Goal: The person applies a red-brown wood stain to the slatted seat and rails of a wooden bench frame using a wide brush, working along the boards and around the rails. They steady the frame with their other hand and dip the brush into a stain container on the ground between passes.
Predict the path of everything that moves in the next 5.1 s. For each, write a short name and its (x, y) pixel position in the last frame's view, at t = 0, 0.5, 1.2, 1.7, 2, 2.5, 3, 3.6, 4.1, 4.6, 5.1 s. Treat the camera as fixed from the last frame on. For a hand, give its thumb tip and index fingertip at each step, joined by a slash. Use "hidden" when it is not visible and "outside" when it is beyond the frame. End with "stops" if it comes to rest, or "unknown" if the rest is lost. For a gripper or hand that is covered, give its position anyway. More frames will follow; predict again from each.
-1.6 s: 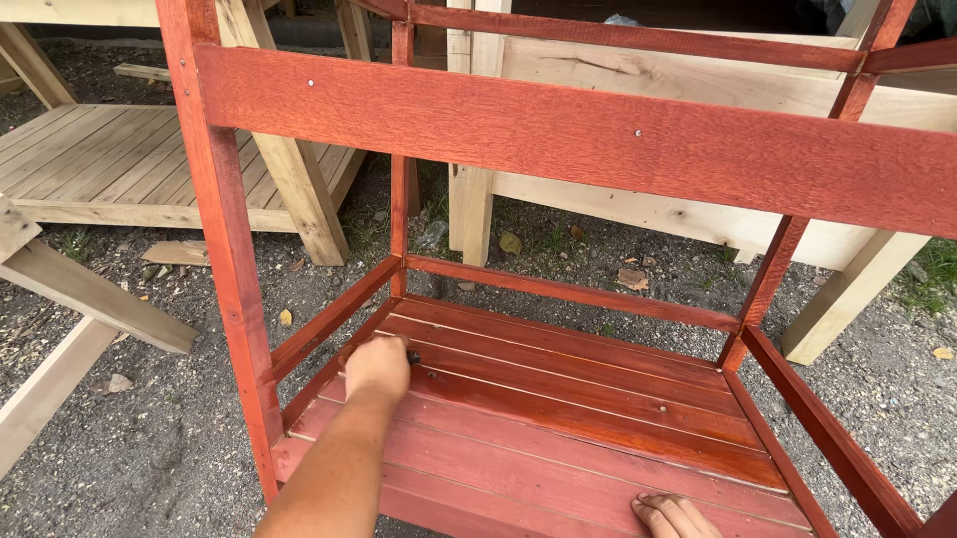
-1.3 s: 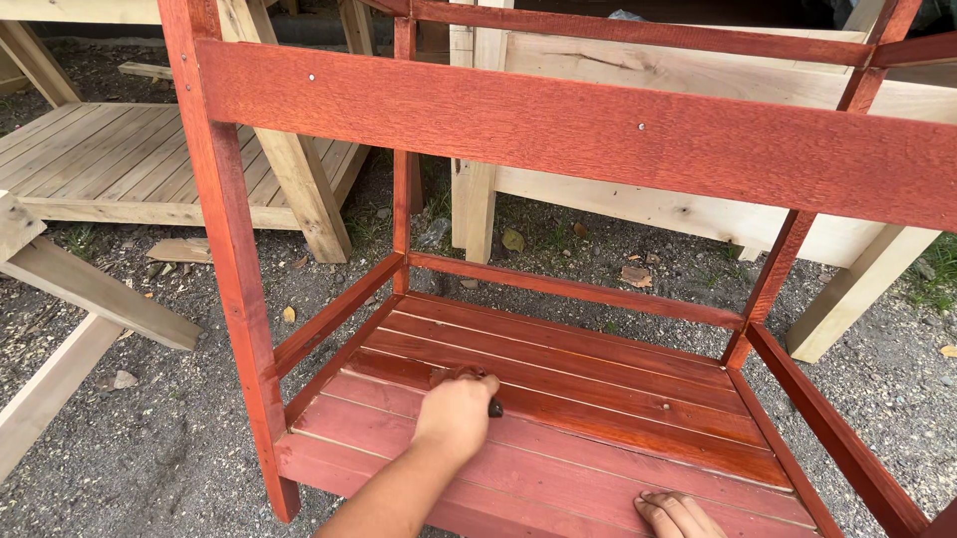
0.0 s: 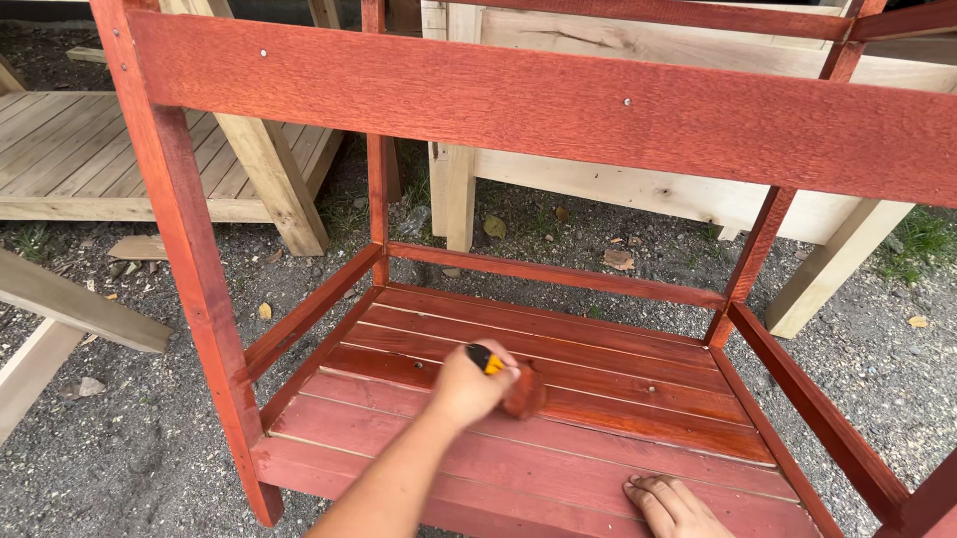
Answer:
wide paintbrush with black and yellow handle: (505, 375) (381, 359) (419, 364) (378, 345) (424, 350) (501, 346) (407, 354) (433, 350) (582, 390) (643, 396) (536, 531)
left hand: (515, 371)/(512, 368) (393, 369)/(401, 363) (430, 372)/(435, 370) (397, 352)/(401, 350) (433, 358)/(437, 358) (506, 350)/(503, 348) (427, 362)/(429, 363) (440, 347)/(439, 342) (590, 382)/(587, 379) (657, 394)/(653, 388) outside/(541, 510)
right hand: (636, 508)/(624, 473) (637, 518)/(623, 479) (637, 519)/(625, 483) (635, 509)/(632, 484) (633, 499)/(633, 481) (638, 511)/(633, 480) (647, 531)/(631, 488) outside/(624, 498) outside/(622, 503) outside/(627, 497) outside/(764, 516)

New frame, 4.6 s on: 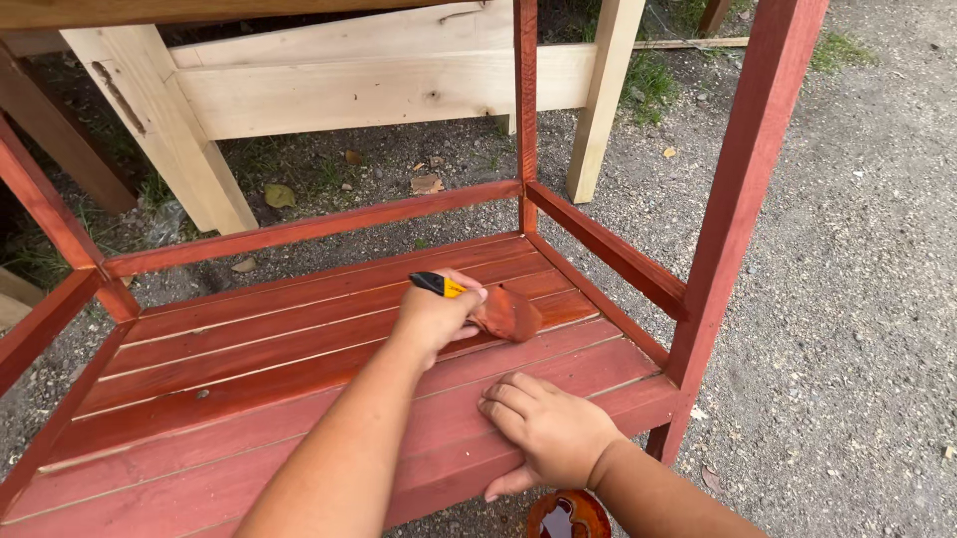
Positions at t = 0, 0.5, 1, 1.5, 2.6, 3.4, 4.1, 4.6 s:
wide paintbrush with black and yellow handle: (474, 302) (394, 493) (559, 533) (561, 535) (381, 327) (267, 380) (592, 283) (484, 295)
left hand: (485, 294)/(480, 290) (406, 509)/(393, 469) outside/(556, 515) outside/(558, 526) (390, 318)/(382, 320) (284, 363)/(277, 372) (613, 278)/(599, 293) (497, 288)/(489, 308)
right hand: (491, 497)/(485, 402) (603, 419)/(590, 356) (597, 435)/(587, 395) (597, 432)/(586, 394) (609, 453)/(580, 410) (594, 463)/(570, 417) (605, 468)/(569, 419) (607, 474)/(566, 419)

